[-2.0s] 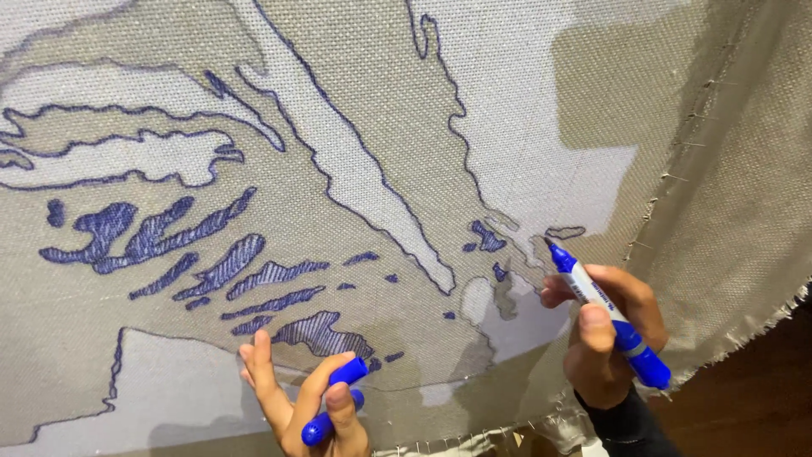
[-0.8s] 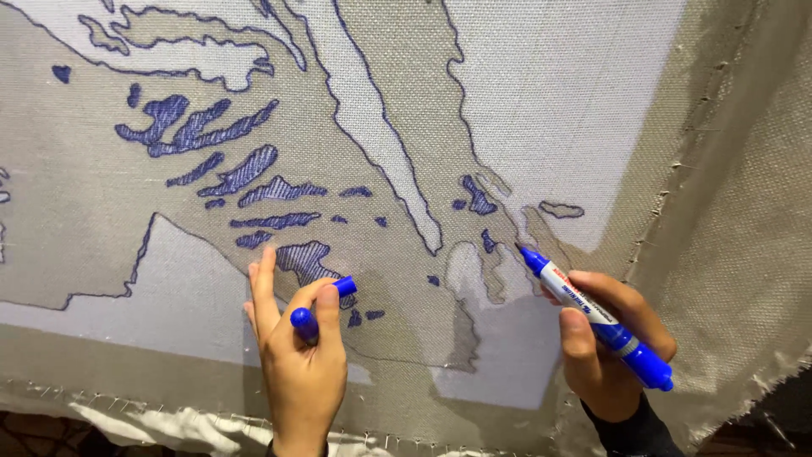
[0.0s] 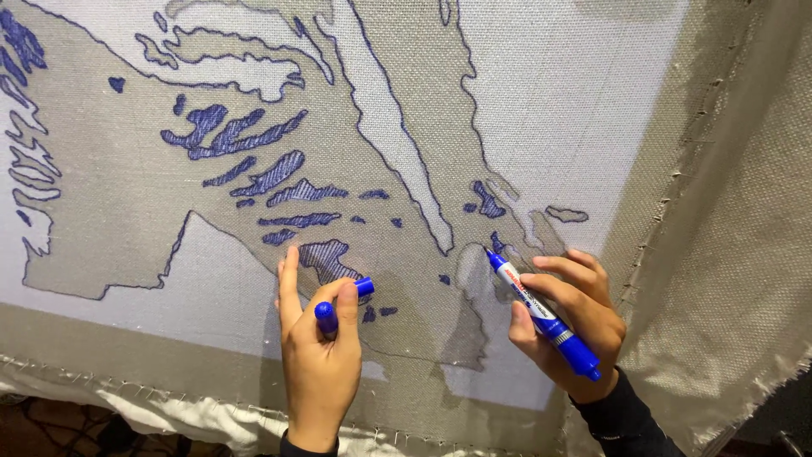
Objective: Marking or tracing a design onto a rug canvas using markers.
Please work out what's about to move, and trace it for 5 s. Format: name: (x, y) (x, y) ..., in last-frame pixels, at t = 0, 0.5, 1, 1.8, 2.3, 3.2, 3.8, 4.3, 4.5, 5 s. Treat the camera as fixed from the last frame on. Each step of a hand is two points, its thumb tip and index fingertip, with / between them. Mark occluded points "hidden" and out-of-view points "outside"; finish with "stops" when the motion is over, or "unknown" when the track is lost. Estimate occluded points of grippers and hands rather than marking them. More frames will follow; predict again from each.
blue marker with white label: (542, 314) (528, 308) (522, 319) (524, 329) (529, 335) (536, 338) (533, 344) (542, 347) stops
right hand: (516, 304)/(527, 280) (499, 300)/(513, 274) (496, 311)/(504, 288) (495, 319)/(503, 297) (501, 325)/(507, 305) (511, 331)/(515, 306) (507, 335)/(512, 313) (515, 337)/(518, 315) stops

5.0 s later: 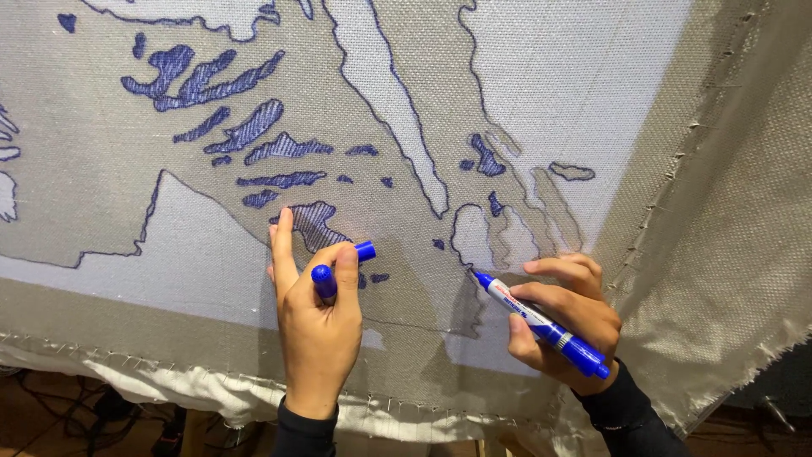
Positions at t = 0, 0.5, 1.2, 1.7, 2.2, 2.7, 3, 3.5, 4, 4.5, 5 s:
blue marker with white label: (539, 322) (541, 329) (545, 335) (546, 339) (548, 349) (539, 356) (541, 358) (534, 359) (538, 369) (528, 373) (510, 414)
capped blue marker: (325, 283) (324, 281) (324, 279) (322, 276) (321, 274) (319, 274) (319, 273) (320, 272) (315, 273) (248, 290) (235, 289)
blue marker cap: (364, 251) (363, 249) (364, 248) (362, 245) (362, 243) (360, 242) (361, 241) (362, 240) (355, 238) (269, 233) (251, 233)
left hand: (354, 255)/(358, 252) (353, 254)/(357, 252) (355, 251)/(356, 249) (353, 248)/(354, 246) (352, 246)/(353, 242) (350, 246)/(354, 244) (350, 245)/(354, 244) (351, 244)/(355, 244) (345, 242)/(347, 239) (255, 236)/(257, 232) (234, 239)/(244, 235)
right hand: (512, 316)/(516, 292) (515, 321)/(518, 301) (518, 325)/(521, 306) (518, 332)/(520, 311) (520, 340)/(521, 321) (513, 349)/(512, 328) (515, 352)/(514, 330) (507, 353)/(507, 331) (511, 362)/(511, 343) (502, 366)/(501, 347) (488, 401)/(492, 378)

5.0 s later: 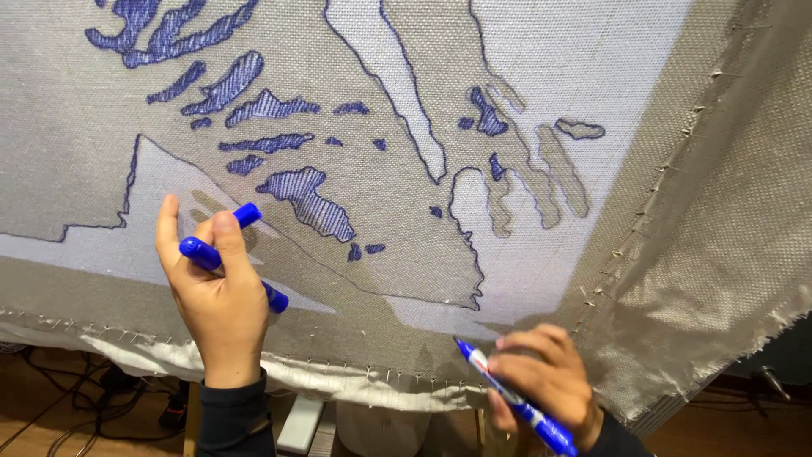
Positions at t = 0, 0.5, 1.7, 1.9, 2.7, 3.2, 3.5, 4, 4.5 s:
blue marker with white label: (514, 397) (510, 373) (489, 360) (479, 358) (445, 351) (424, 346) (415, 343) (394, 337) (377, 325)
capped blue marker: (232, 273) (209, 283) (192, 294) (193, 294) (188, 294) (184, 293) (185, 291) (187, 292) (192, 293)
blue marker cap: (246, 216) (208, 228) (178, 242) (178, 242) (172, 242) (169, 241) (169, 239) (172, 239) (178, 240)
left hand: (228, 222)/(240, 219) (190, 234)/(208, 244) (156, 248)/(185, 239) (157, 248)/(181, 237) (151, 249)/(183, 240) (146, 247)/(176, 236) (146, 246)/(176, 236) (148, 247)/(175, 236) (152, 248)/(160, 238)
right hand: (492, 384)/(495, 361) (491, 363)/(497, 336) (472, 355)/(473, 328) (465, 353)/(464, 325) (431, 346)/(428, 315) (409, 341)/(406, 313) (402, 340)/(397, 311) (382, 337)/(374, 307) (362, 324)/(354, 295)

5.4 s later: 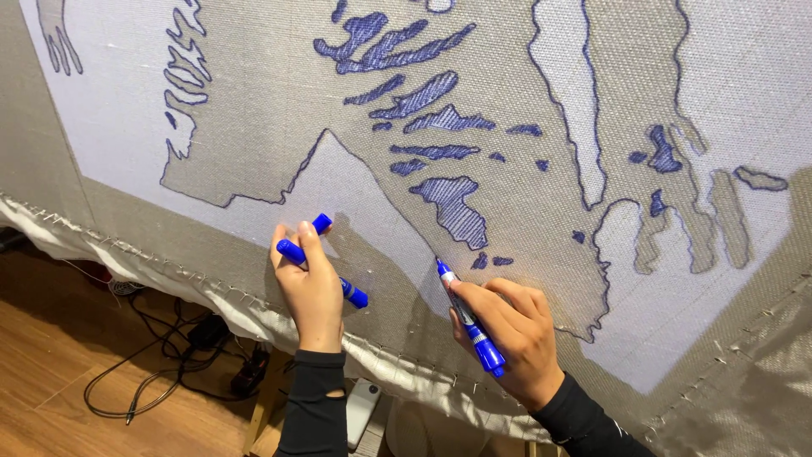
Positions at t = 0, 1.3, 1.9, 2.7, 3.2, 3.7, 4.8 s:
blue marker with white label: (469, 317) (439, 283) (419, 262) (395, 227) (376, 212) (361, 212) (739, 361)
capped blue marker: (322, 273) (331, 280) (333, 281) (334, 282) (336, 283) (337, 286) (415, 281)
blue marker cap: (321, 225) (335, 231) (336, 230) (338, 232) (339, 232) (342, 235) (454, 261)
left hand: (304, 228)/(288, 223) (320, 233)/(338, 257) (320, 234)/(339, 248) (323, 235)/(341, 246) (323, 237)/(343, 249) (325, 241)/(339, 243) (446, 261)/(442, 255)
right hand: (454, 313)/(454, 283) (423, 282)/(423, 251) (404, 262)/(400, 228) (383, 225)/(377, 190) (368, 215)/(359, 173) (358, 214)/(343, 169) (705, 338)/(756, 324)

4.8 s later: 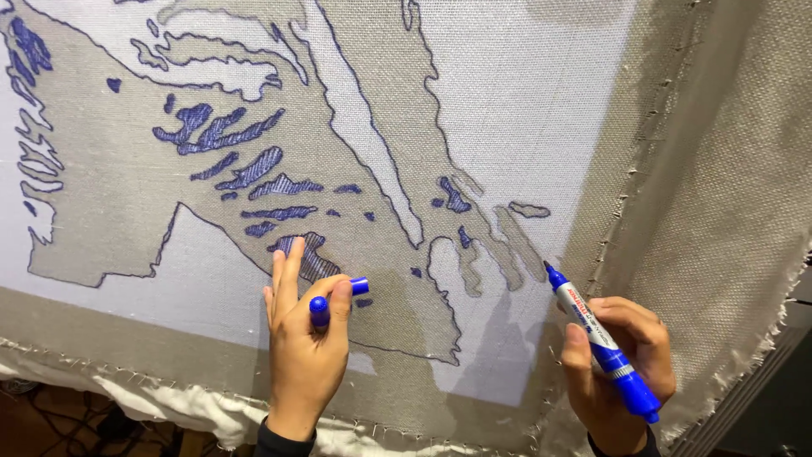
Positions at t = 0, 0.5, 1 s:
blue marker with white label: (601, 343) (540, 316) (525, 294)
right hand: (575, 327)/(609, 309) (525, 319)/(543, 290) (505, 299)/(517, 269)

